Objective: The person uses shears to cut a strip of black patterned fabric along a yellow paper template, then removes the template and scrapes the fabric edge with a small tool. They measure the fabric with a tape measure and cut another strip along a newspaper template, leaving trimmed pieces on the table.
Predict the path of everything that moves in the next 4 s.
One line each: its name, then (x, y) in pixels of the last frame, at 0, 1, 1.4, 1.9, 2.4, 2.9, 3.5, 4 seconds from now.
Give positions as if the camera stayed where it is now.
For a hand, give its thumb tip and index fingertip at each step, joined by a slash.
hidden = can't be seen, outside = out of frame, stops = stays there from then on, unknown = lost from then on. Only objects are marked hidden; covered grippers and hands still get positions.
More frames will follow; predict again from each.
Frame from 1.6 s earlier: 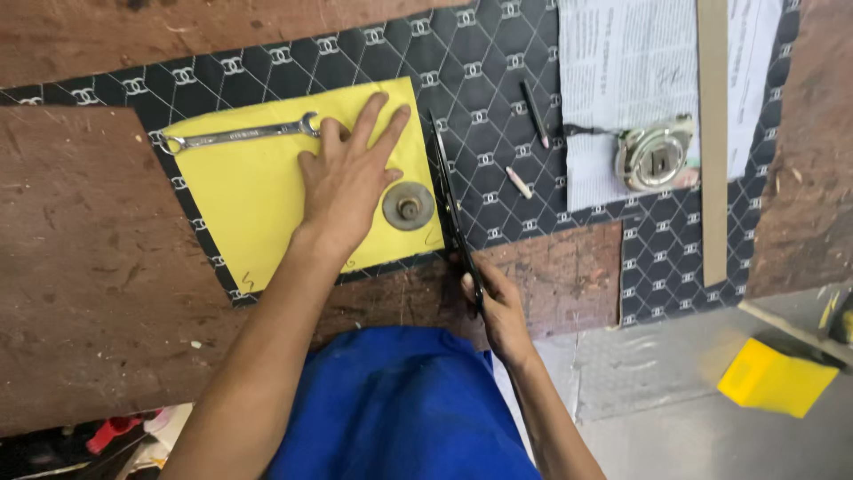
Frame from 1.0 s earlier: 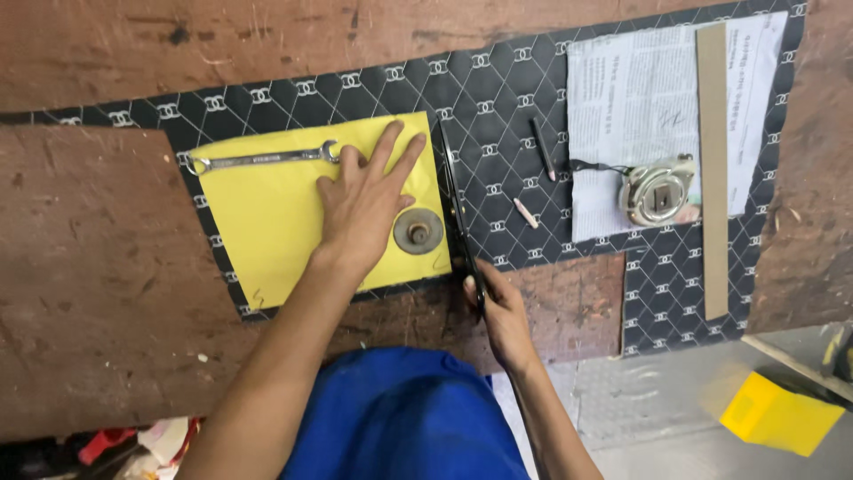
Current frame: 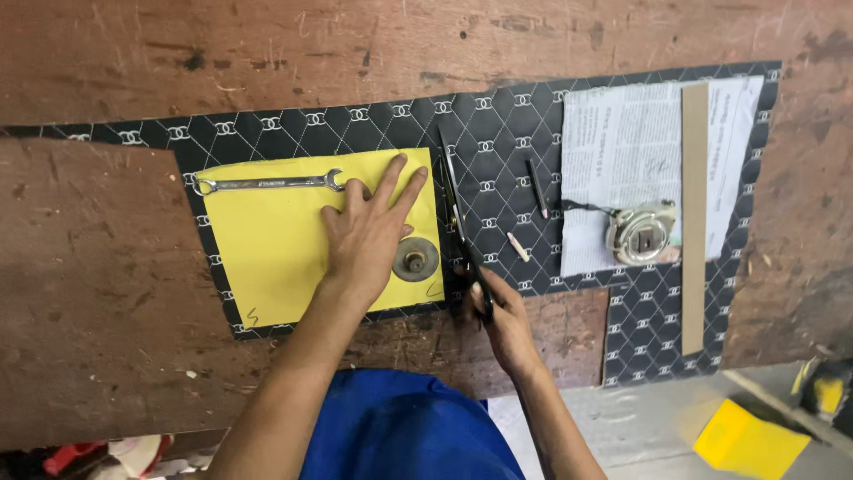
black shears: (461, 233) (498, 198) (528, 139) (521, 131) (507, 129) (477, 132) (453, 131) (439, 133)
left hand: (408, 231)/(422, 172) (402, 222)/(420, 165) (396, 227)/(420, 170) (385, 240)/(416, 178) (389, 239)/(407, 180) (391, 242)/(403, 181) (329, 223)/(278, 187) (311, 231)/(247, 195)
right hand: (474, 287)/(458, 274) (543, 256)/(533, 241) (598, 157)/(569, 152) (589, 140)/(562, 133) (578, 139)/(544, 136) (546, 143)/(511, 136) (523, 137)/(487, 125) (497, 139)/(462, 125)

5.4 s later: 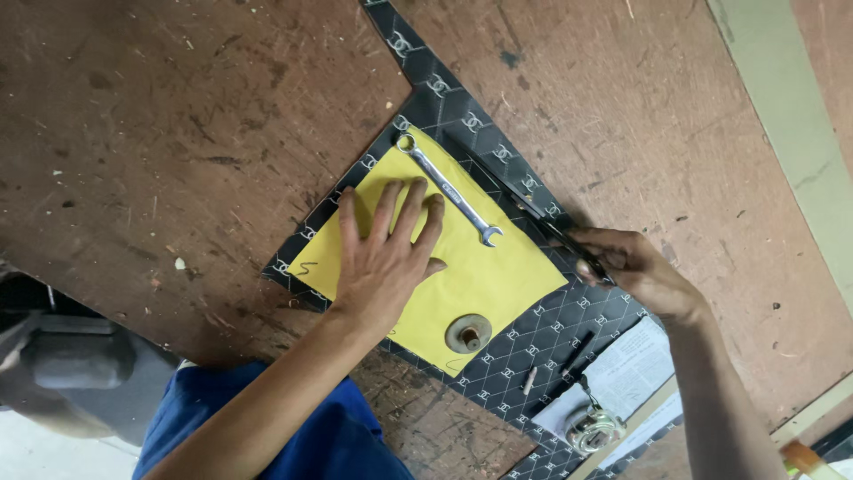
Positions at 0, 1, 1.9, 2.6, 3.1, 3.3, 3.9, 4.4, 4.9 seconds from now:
black shears: (540, 220) (566, 192) (642, 341) (615, 367) stops
silver wrench: (449, 189) (449, 189) (442, 220) (485, 68) stops
large yellow paper template: (429, 256) (429, 256) (429, 256) (429, 256) (429, 256) (428, 279) (152, 69) (113, 50) (113, 50)
round metal weight: (468, 333) (468, 333) (468, 333) (468, 333) (456, 332) (478, 348) (494, 404) stops
small white marking stick: (529, 380) (529, 380) (529, 380) (533, 384) hidden hidden hidden (334, 315) (303, 283)
black patterned fabric sheet with long strip: (566, 347) (570, 343) (556, 377) stops
left hand: (443, 266)/(433, 200) (440, 265)/(432, 198) (450, 228)/(465, 223) (397, 196)/(402, 149) (381, 326)/(368, 275) (448, 380)/(468, 323) (172, 189)/(151, 102) (253, 301)/(294, 267) (249, 318)/(305, 271)
right hand: (588, 276)/(563, 237) (586, 235)/(571, 210) (574, 399)/(598, 392) (547, 419)/(555, 420) (462, 396)/(477, 381) (477, 413)/(491, 407) (487, 469)/(498, 454) (314, 379)/(316, 358) (268, 320)/(280, 313)

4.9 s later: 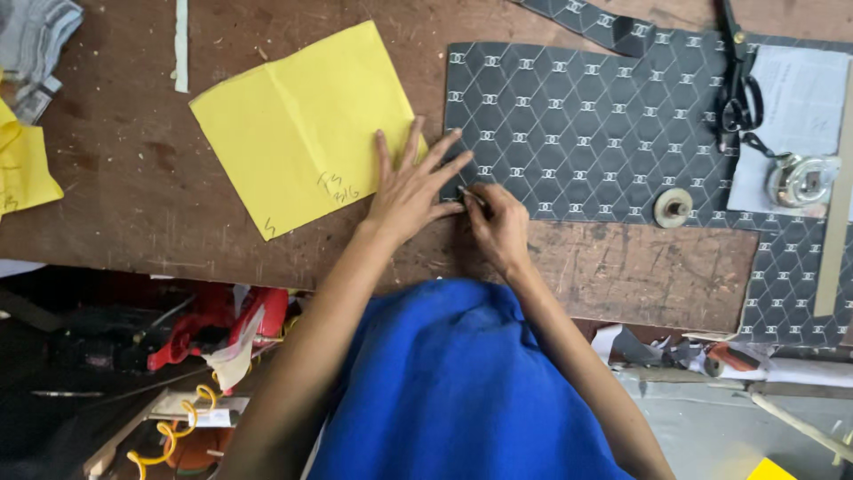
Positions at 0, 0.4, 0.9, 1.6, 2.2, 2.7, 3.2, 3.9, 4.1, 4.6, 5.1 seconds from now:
small white marking stick: (469, 195) (469, 191) (465, 195) (622, 199) (653, 205) (547, 194) (543, 206) (544, 195) (561, 186) (577, 184) hidden
left hand: (456, 213)/(468, 153) (447, 209)/(467, 152) (451, 211)/(468, 154) (602, 214)/(632, 169) (611, 216)/(647, 162) (531, 206)/(564, 141) (539, 205)/(572, 148) (536, 207)/(572, 149) (538, 211)/(570, 152) (538, 214)/(565, 131) (536, 212)/(563, 126)
right hand: (468, 196)/(471, 189) (465, 193)/(467, 187) (463, 197)/(467, 203) (642, 201)/(641, 197) (686, 205)/(682, 204) (565, 197)/(569, 191) (557, 206)/(562, 210) (559, 192)/(562, 194) (575, 187)/(581, 193) (587, 182)/(597, 193) (573, 163)/(573, 167)

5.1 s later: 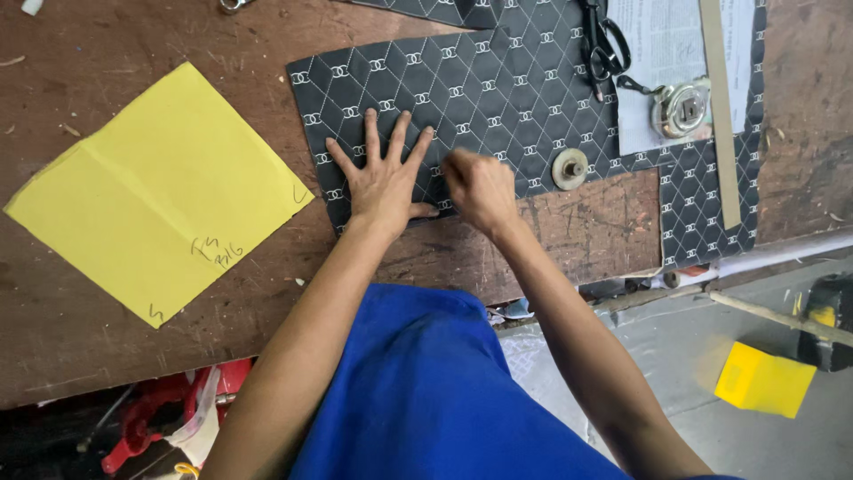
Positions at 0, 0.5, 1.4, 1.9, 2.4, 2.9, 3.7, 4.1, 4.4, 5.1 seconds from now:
large yellow paper template: (163, 195) (163, 195) (163, 195) (153, 195) (172, 209) (385, 190) (180, 231) (143, 231) stops
small white marking stick: hidden hidden (462, 154) (511, 192) (473, 212) (445, 206) (395, 195) hidden hidden hidden
black patterned fabric panel: (404, 127) (404, 127) (404, 127) (404, 127) (404, 127) (404, 127) (363, 143) (318, 87) (17, 169) outside
left hand: (430, 220)/(429, 130) (431, 214)/(429, 127) (432, 216)/(431, 129) (331, 180)/(277, 131) (134, 228)/(101, 219) (299, 239)/(232, 190) (143, 255)/(97, 211) (111, 221)/(52, 172) (97, 132)/(81, 87) outside
right hand: (448, 165)/(449, 169) (451, 161)/(457, 165) (466, 152)/(468, 152) (516, 195)/(516, 206) (480, 217)/(476, 225) (421, 181)/(410, 170) (330, 202)/(386, 159) (350, 136)/(370, 119) (154, 237)/(149, 187) (209, 181)/(241, 140)

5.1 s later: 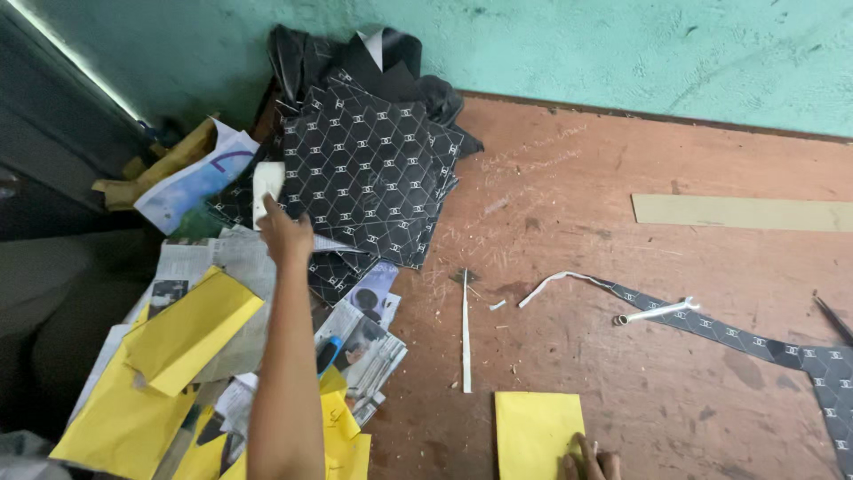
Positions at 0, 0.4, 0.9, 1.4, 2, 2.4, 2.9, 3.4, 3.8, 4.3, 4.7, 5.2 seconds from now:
large yellow paper template: (538, 437) (542, 456) (498, 425) (153, 321) (195, 318) (140, 305) (133, 368) (160, 369) (160, 369) (160, 369) (139, 382) (148, 376)
black patterned fabric panel: (367, 173) (342, 223) stops
small folded yellow template: (195, 329) (195, 329) (195, 329) (195, 329) (195, 329) (156, 295) (165, 337) (156, 325) (156, 325) (156, 325) hidden hidden
newspaper template sheet: (220, 293) (220, 293) (220, 293) (220, 293) (220, 293) (198, 275) (155, 325) (149, 310) stops
left hand: (308, 216)/(266, 195) (514, 437)/(488, 400) (449, 411)/(452, 404) (127, 318)/(131, 293) (217, 395)/(216, 333) (107, 343)/(114, 322) (156, 411)/(149, 388) (217, 397)/(203, 408) (229, 399)/(225, 378) (218, 410)/(174, 391) (188, 392)/(171, 357) (190, 415)/(222, 366)
right hand: (555, 423)/(589, 400) (547, 456)/(582, 427) (582, 448)/(598, 424) (586, 448)/(592, 426) stops

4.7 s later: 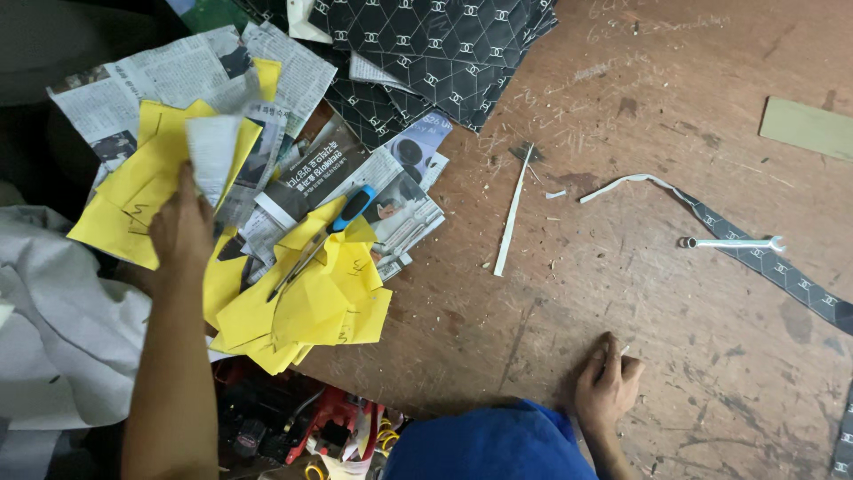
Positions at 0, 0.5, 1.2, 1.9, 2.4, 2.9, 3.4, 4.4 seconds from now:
round metal weight: hidden hidden hidden hidden hidden outside outside (851, 460)
left hand: (206, 204)/(188, 163) (209, 227)/(242, 185) (215, 204)/(203, 190) (244, 208)/(233, 208) (215, 183)/(194, 177) (405, 321)/(397, 285) (462, 356)/(473, 337) outside
right hand: (598, 352)/(611, 335) (600, 352)/(611, 336) (599, 354)/(611, 338) (596, 352)/(608, 336) (595, 351)/(607, 336) (611, 375)/(615, 355) (623, 431)/(618, 424) outside

